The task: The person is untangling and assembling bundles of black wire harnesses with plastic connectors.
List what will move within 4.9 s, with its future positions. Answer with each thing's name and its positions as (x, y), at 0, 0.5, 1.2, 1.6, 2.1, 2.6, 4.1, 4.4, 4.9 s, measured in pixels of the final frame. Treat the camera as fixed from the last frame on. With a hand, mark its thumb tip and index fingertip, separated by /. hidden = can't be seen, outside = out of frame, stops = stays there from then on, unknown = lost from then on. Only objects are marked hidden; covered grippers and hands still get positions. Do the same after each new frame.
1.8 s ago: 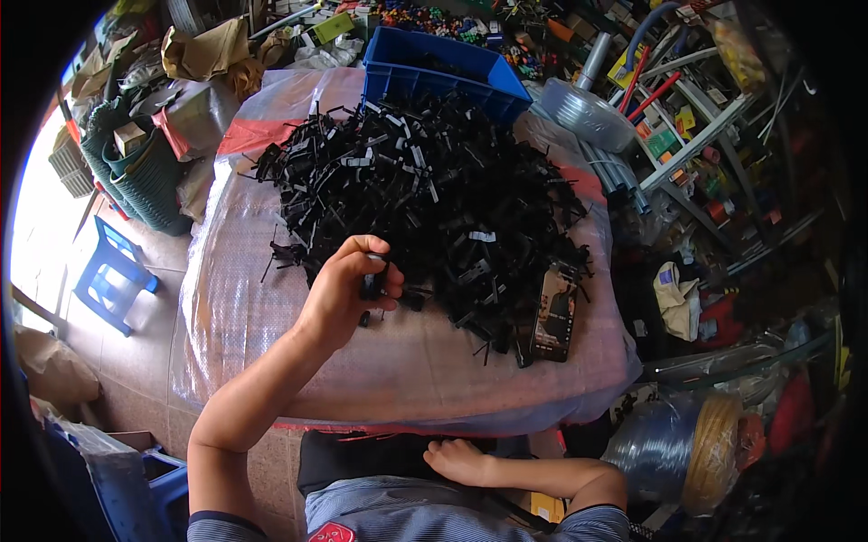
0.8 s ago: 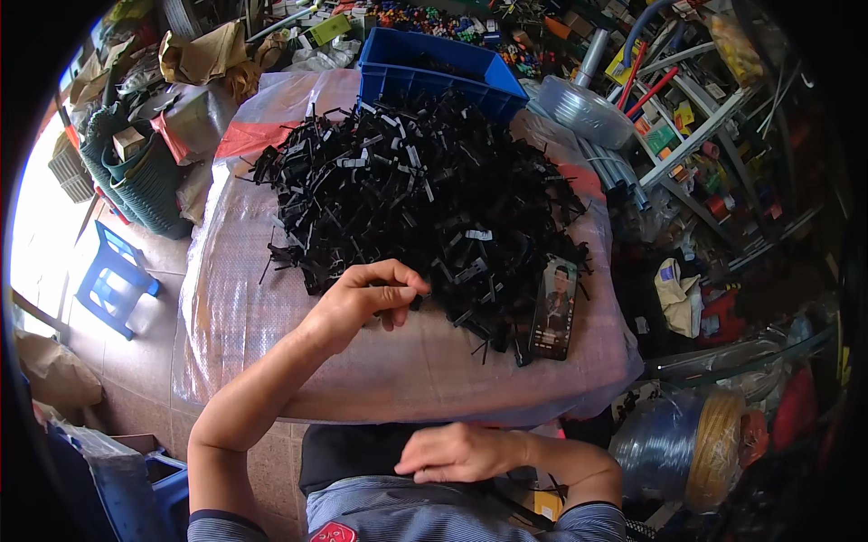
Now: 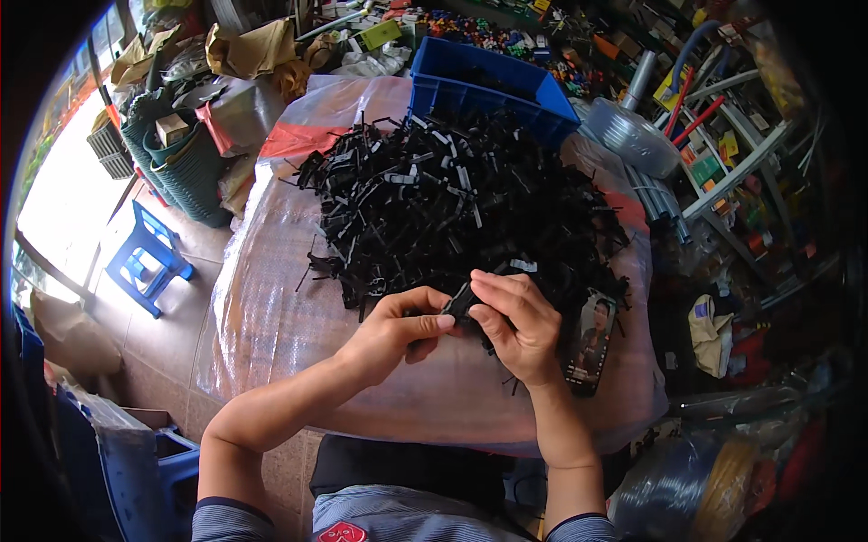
black plastic connector: (461, 302) (447, 306) (450, 314) (459, 315) (443, 297) (389, 272) (390, 283) hidden hidden
black plastic connector: hidden hidden hidden hidden hidden (443, 334) (442, 301) (439, 305) hidden
left hand: (452, 320)/(456, 317) (451, 322)/(443, 304) (449, 325)/(450, 307) (446, 304)/(442, 309) (435, 290)/(419, 287) (418, 280)/(425, 262) (432, 280)/(428, 285) (448, 302)/(444, 307) (406, 259)/(395, 268)
right hand: (475, 307)/(479, 282) (463, 311)/(463, 303) (473, 311)/(461, 308) (450, 326)/(454, 287) (441, 314)/(446, 281) (440, 345)/(438, 320) (448, 333)/(454, 286) (445, 318)/(449, 285) (473, 313)/(475, 276)

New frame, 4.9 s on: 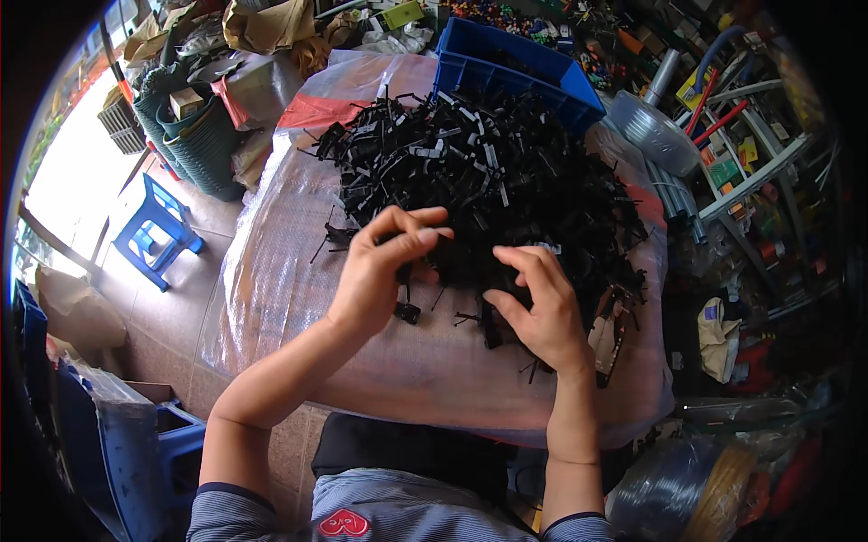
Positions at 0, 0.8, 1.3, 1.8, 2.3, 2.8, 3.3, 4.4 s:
black plastic connector: hidden (485, 282) (468, 293) (469, 297) (468, 288) (457, 281) (415, 143) hidden
black plastic connector: hidden hidden hidden hidden hidden hidden (457, 335) (501, 292)
left hand: (431, 232)/(419, 240) (472, 295)/(466, 282) (472, 311)/(468, 284) (469, 308)/(474, 288) (461, 275)/(453, 268) (472, 290)/(457, 280) (428, 110)/(431, 109) (530, 228)/(538, 194)
right hand: (495, 292)/(501, 254) (520, 267)/(518, 252) (491, 297)/(490, 297) (490, 285)/(483, 288) (462, 305)/(472, 257) (474, 286)/(474, 256) (454, 346)/(455, 330) (521, 280)/(507, 277)

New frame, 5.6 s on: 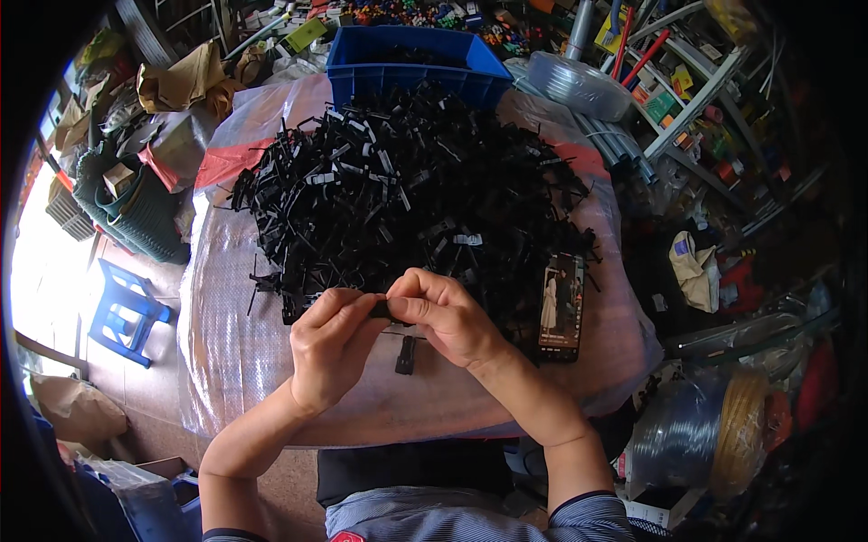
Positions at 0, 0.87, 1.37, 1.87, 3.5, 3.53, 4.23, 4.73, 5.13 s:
black plastic connector: (384, 309) (387, 304) (334, 302) hidden hidden hidden hidden hidden hidden
black plastic connector: (406, 355) (406, 355) (384, 332) (390, 308) (378, 309) (378, 307) (301, 275) hidden hidden
black plastic connector: (341, 342) (341, 342) (341, 342) (341, 342) (341, 342) (341, 342) (341, 342) (393, 316) (397, 303)
left hand: (376, 319)/(376, 297) (384, 306)/(380, 305) (347, 322)/(351, 289) (383, 320)/(377, 294) (381, 303)/(386, 306) (382, 304)/(387, 306) (319, 275)/(322, 253) (369, 303)/(371, 298) (391, 322)/(380, 313)
right hand: (396, 300)/(392, 307) (388, 313)/(386, 287) (410, 344)/(394, 330) (421, 295)/(414, 278) (391, 314)/(384, 287) (391, 312)/(385, 287) (433, 241)/(432, 236) (417, 296)/(413, 293) (407, 281)/(403, 268)

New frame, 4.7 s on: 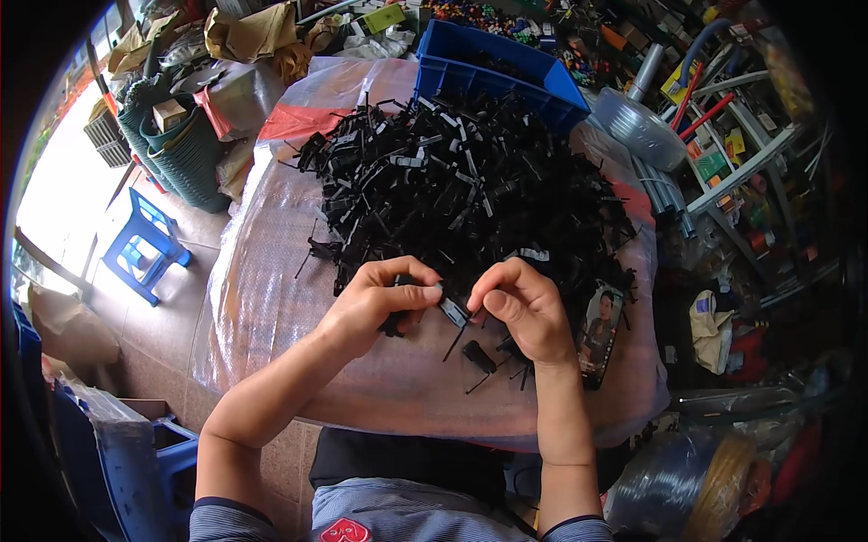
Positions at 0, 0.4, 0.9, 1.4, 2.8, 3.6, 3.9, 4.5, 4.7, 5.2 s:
black plastic connector: (453, 310) (456, 299) (435, 303) (440, 307) (399, 298) hidden hidden hidden hidden hidden
black plastic connector: (479, 356) (479, 356) (479, 356) hidden (455, 295) (440, 298) (448, 303) (440, 304) (455, 302) (404, 305)
left hand: (436, 292)/(436, 288) (450, 316)/(440, 305) (445, 315)/(440, 295) (436, 285)/(434, 294) (443, 304)/(441, 295) (444, 315)/(440, 292) (434, 281)/(434, 289) (450, 314)/(440, 304) (445, 311)/(429, 309) (420, 270)/(418, 268)
right hand: (490, 296)/(482, 292) (478, 280)/(474, 266) (457, 295)/(450, 299) (444, 317)/(447, 275) (464, 301)/(490, 250) (464, 298)/(450, 298) (445, 320)/(450, 273) (453, 311)/(453, 285) (490, 315)/(490, 254) (455, 295)/(471, 252)

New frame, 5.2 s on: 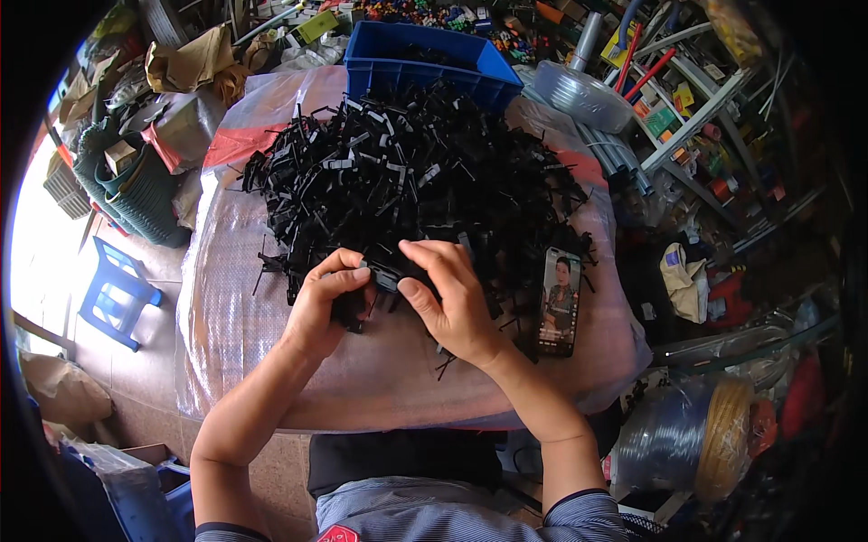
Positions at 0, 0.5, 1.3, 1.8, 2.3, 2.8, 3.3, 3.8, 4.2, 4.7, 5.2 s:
black plastic connector: (353, 305) (325, 282) hidden hidden hidden hidden hidden hidden hidden hidden hidden
black plastic connector: (388, 276) (352, 247) hidden hidden hidden hidden hidden hidden hidden hidden hidden
black plastic connector: hidden hidden hidden (489, 348) (489, 348) (489, 348) (489, 348) (490, 344) (484, 291) (421, 277) (402, 277)
left hand: (363, 268)/(362, 267) (325, 243)/(333, 237) (435, 4)/(430, 9) (442, 380)/(454, 369) (418, 350)/(428, 346) (437, 403)/(456, 388) (419, 383)/(433, 368) (424, 362)/(441, 316) (409, 303)/(419, 270) (402, 296)/(411, 284) (392, 290)/(395, 277)
right hand: (399, 286)/(408, 242) (440, 285)/(473, 230) (405, 362)/(403, 306) outside outside outside (516, 360)/(518, 342) (489, 357)/(494, 328) (471, 308)/(479, 262) (408, 283)/(412, 262) (413, 281)/(407, 267)

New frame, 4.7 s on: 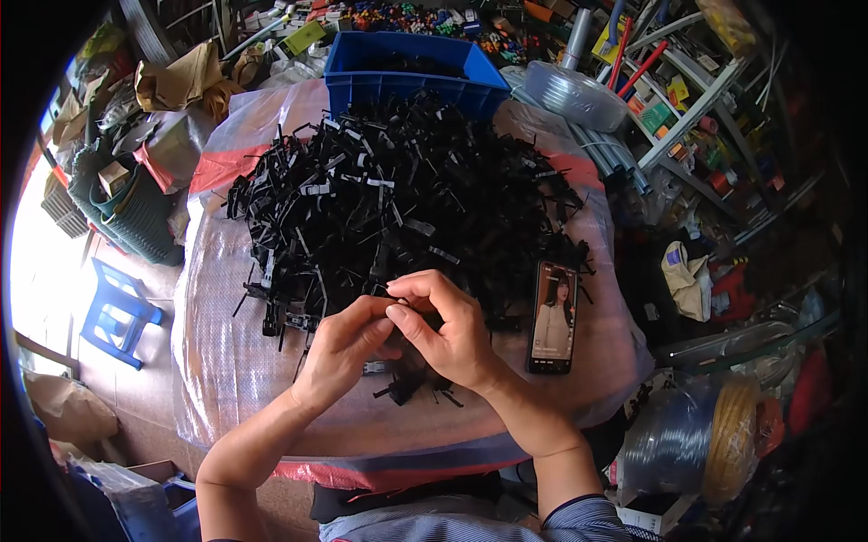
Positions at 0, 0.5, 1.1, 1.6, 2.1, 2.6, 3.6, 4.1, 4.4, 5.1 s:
black plastic connector: (404, 306) (382, 309) (365, 301) (390, 324) (378, 296) (318, 303) (340, 315) (334, 322) (348, 353) (338, 323)
black plastic connector: hidden hidden hidden hidden hidden hidden (391, 305) (376, 305) (380, 322) (381, 311)
left hand: (388, 322)/(398, 308) (377, 317)/(380, 303) (354, 291)/(360, 289) (383, 306)/(388, 307) (369, 298)/(362, 295) (362, 308)/(361, 292) (392, 323)/(388, 297) (383, 319)/(375, 306) (383, 335)/(371, 317) (387, 320)/(382, 315)
right hand: (393, 310)/(395, 288) (397, 309)/(389, 295) (384, 341)/(380, 292) (397, 334)/(383, 293) (396, 305)/(389, 269) (427, 254)/(433, 239) (408, 294)/(407, 269) (392, 310)/(389, 299) (394, 313)/(382, 308) (393, 324)/(385, 296)

